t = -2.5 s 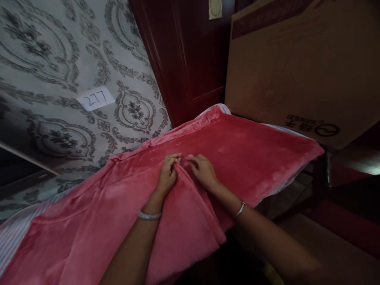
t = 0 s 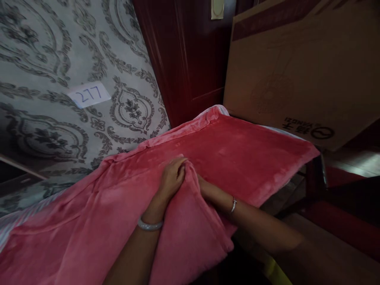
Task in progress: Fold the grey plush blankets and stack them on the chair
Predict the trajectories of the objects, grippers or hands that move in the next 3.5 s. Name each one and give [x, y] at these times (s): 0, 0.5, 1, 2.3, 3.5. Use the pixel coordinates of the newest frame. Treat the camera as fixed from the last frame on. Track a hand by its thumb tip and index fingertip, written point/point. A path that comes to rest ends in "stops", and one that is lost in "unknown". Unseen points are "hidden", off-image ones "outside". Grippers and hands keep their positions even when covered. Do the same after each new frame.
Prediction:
small pink plush blanket: [137, 232] [135, 237] [160, 234] [164, 227] [151, 232]
left hand: [182, 166]/[186, 159] [191, 173]/[187, 161] [155, 172]/[157, 165] [87, 200]/[90, 204] [139, 246]/[137, 219]

